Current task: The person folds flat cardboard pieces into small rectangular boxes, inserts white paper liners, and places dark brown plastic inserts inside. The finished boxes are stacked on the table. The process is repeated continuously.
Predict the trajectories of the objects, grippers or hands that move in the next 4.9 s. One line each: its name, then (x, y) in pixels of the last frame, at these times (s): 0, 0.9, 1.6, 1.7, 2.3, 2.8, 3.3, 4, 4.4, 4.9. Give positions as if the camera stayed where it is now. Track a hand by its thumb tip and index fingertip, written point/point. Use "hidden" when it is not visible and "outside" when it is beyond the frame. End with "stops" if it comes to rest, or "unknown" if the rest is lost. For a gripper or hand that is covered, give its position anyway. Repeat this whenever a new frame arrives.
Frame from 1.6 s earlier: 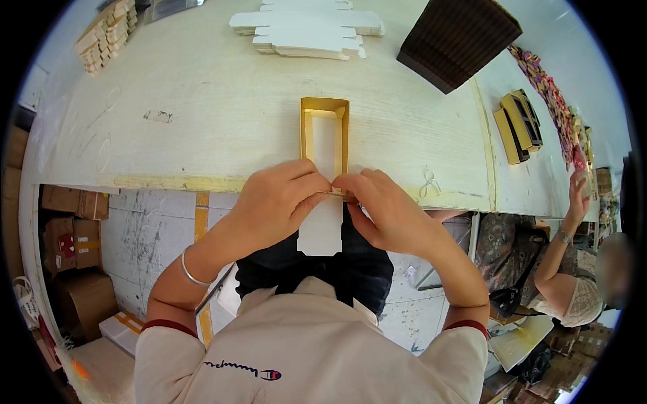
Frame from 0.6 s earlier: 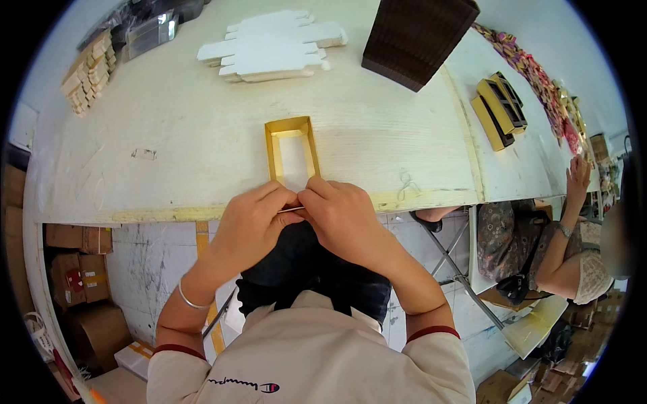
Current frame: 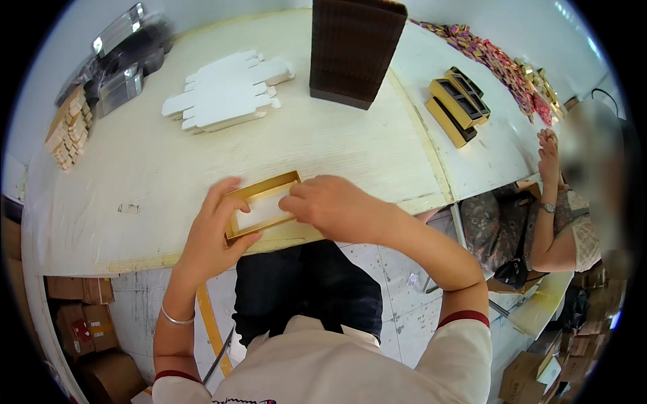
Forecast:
dark brown plastic insert: hidden outside (224, 233) (197, 282) (371, 188) (298, 196) (270, 199) (270, 198) (265, 200) (259, 201)
left hand: (257, 235)/(244, 212) (257, 233)/(242, 188) (261, 138)/(252, 137) (275, 145)/(265, 142) (218, 216)/(211, 155) (253, 228)/(243, 169) (255, 231)/(255, 172) (286, 245)/(276, 166) (271, 241)/(276, 170) (268, 239)/(273, 180)
right hand: (308, 218)/(297, 211) (384, 17)/(387, 15) (272, 274)/(276, 224) (238, 296)/(225, 247) (394, 205)/(387, 160) (295, 182)/(295, 179) (303, 234)/(289, 204) (299, 230)/(283, 209) (311, 219)/(290, 204) (309, 230)/(285, 209)

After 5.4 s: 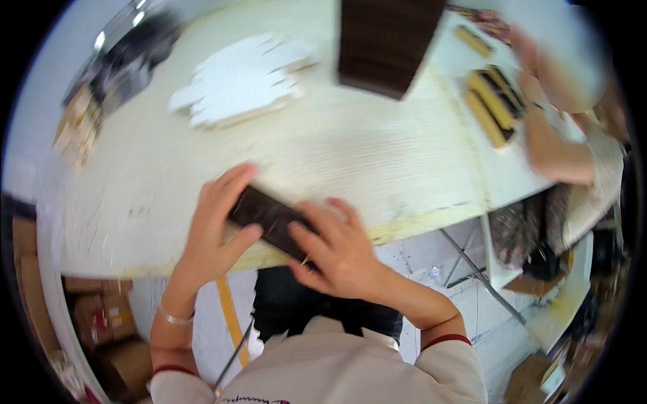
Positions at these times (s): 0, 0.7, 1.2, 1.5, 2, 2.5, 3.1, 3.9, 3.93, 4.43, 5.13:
gold cardboard box: (275, 228) (472, 93) (490, 94) stops
dark brown plastic insert: (276, 223) (480, 88) (497, 89) stops
gold cardboard box: hidden hidden (228, 83) (227, 82) (211, 84) (265, 240) (268, 224) (273, 241) (274, 238) (278, 233) (289, 228)
left hand: (260, 236)/(258, 180) (269, 338)/(268, 259) unknown
right hand: (294, 264)/(291, 228) (483, 137)/(498, 109) (313, 145)/(301, 117) (260, 115)/(251, 88) (261, 78)/(267, 74) (335, 262)/(330, 249) (322, 238)/(308, 225) (322, 254)/(315, 241) (316, 249)/(313, 234) (309, 253)/(305, 242) (320, 257)/(309, 233)

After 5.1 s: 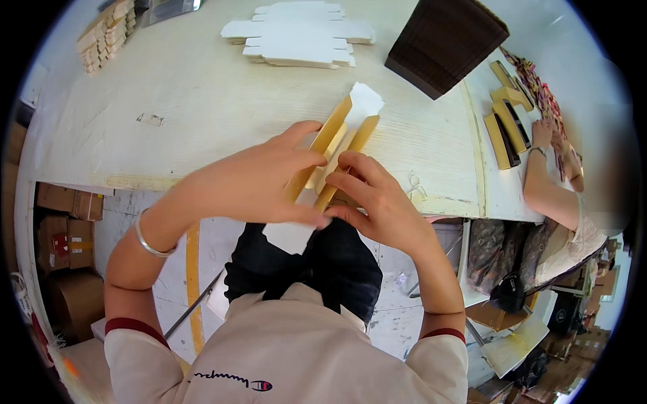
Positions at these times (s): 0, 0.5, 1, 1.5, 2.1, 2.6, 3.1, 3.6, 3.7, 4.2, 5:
gold cardboard box: (327, 164) (338, 153) (336, 153) (340, 142) (342, 136) (337, 137) (329, 164) (315, 159) (317, 160) (318, 153) (325, 146)
left hand: (310, 218)/(313, 174) (320, 216)/(326, 179) (319, 207)/(307, 198) (319, 189)/(328, 157) (315, 163)/(326, 136) (299, 185)/(308, 171) (282, 203)/(275, 177) (295, 206)/(302, 197) (295, 203)/(298, 195) (303, 212)/(300, 196) (321, 189)/(320, 164)
right hand: (331, 211)/(331, 182) (320, 208)/(336, 199) (339, 244)/(329, 206) (335, 188)/(350, 162) (330, 183)/(329, 166) (325, 196)/(326, 187) (365, 195)/(371, 177) (369, 203)/(345, 172) (356, 205)/(336, 178) (325, 198)/(336, 194) (330, 193)/(340, 181)

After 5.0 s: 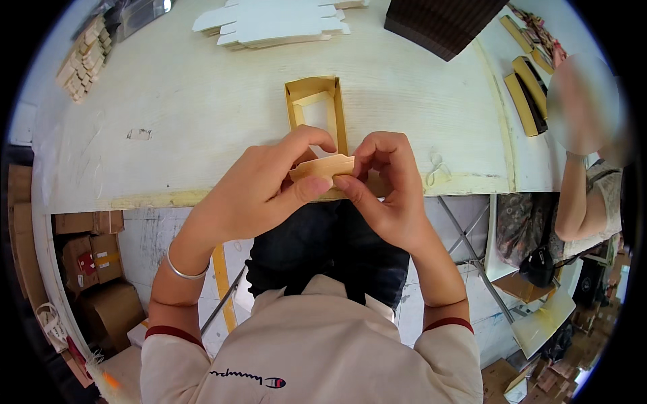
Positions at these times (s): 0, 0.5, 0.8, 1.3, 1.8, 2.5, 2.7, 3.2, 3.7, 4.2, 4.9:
gold cardboard box: (319, 136) (323, 134) (336, 142) (344, 145) (348, 146) (345, 147) (350, 150) (337, 149) (355, 153) (347, 152) (335, 154)
dark brown plastic insert: hidden hidden hidden hidden hidden outside hidden (395, 159) (360, 144) (347, 141) (338, 150)
left hand: (327, 182)/(324, 151) (313, 190)/(315, 178) (299, 190)/(302, 185) (318, 197)/(316, 195) (330, 208)/(319, 199) (309, 182)/(302, 117) (315, 180)/(305, 109) (313, 180)/(316, 111) (317, 178)/(331, 110) (303, 177)/(326, 93) (341, 197)/(326, 88)
right hand: (339, 184)/(347, 170) (340, 193)/(334, 176) (378, 106)/(376, 72) (347, 97)/(353, 96) (370, 117)/(366, 112) outside unknown

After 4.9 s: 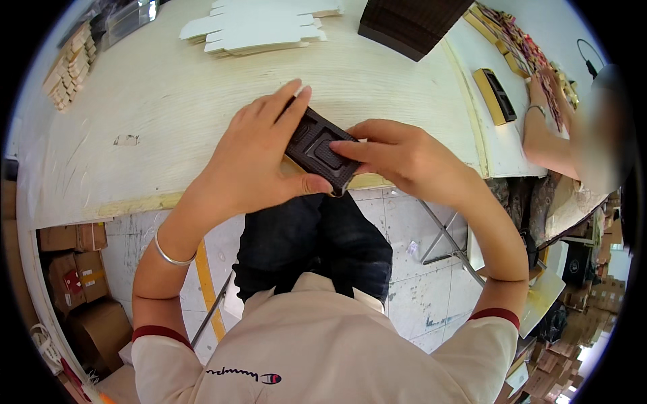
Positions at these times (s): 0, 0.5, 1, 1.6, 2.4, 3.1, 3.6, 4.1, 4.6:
gold cardboard box: (315, 149) (311, 145) (314, 141) (323, 141) (495, 106) stops
dark brown plastic insert: (318, 144) (312, 140) (318, 130) (325, 133) (500, 100) stops
gold cardboard box: hidden hidden hidden (275, 12) (260, 11) (280, 139) (275, 150) (266, 146) (271, 184)
left hand: (323, 190)/(305, 90) (321, 194)/(336, 114) (276, 167)/(300, 92) (281, 167)/(289, 107) (257, 49)/(255, 36) (272, 206)/(273, 195) (289, 201)/(286, 191) (266, 177)/(254, 162) (270, 135)/(282, 130)
right hand: (359, 171)/(338, 143) (344, 192)/(340, 153) (342, 183)/(345, 125) (356, 163)/(346, 113) (491, 127)/(505, 109) (386, 206)/(399, 177) (328, 197)/(321, 178) (292, 193)/(282, 172) (328, 224)/(327, 212)

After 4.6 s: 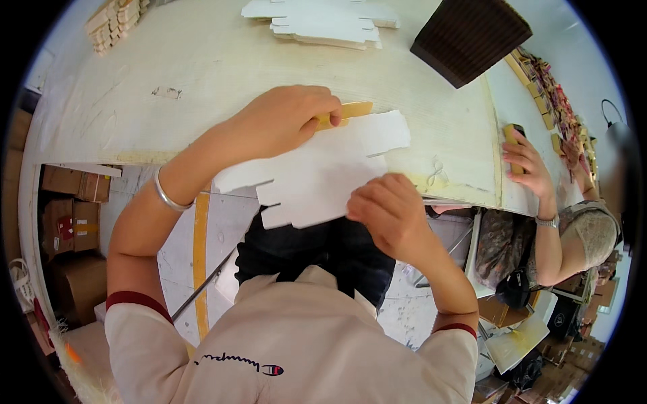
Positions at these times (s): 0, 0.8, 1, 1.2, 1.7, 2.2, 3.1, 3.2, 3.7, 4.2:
gold cardboard box: (315, 164) (313, 143) (311, 139) (317, 135) (344, 139) (342, 129) (349, 121) (345, 122) (355, 124) (356, 143)
left hand: (315, 123)/(327, 121) (298, 162)/(302, 137) (285, 179)/(287, 147) (312, 169)/(304, 145) (302, 183)/(312, 160) (324, 178)/(316, 167) (331, 172)/(323, 162) (332, 180)/(321, 170) (309, 171)/(315, 162) (283, 170)/(288, 156)
right hand: (352, 217)/(355, 205) (321, 173)/(328, 166) (355, 155)/(360, 143) (367, 160)/(361, 132) (337, 186)/(350, 178) (343, 208)/(338, 168) (331, 179)/(337, 160) (330, 180)/(336, 171) (332, 183)/(337, 178) (360, 174)/(364, 146)

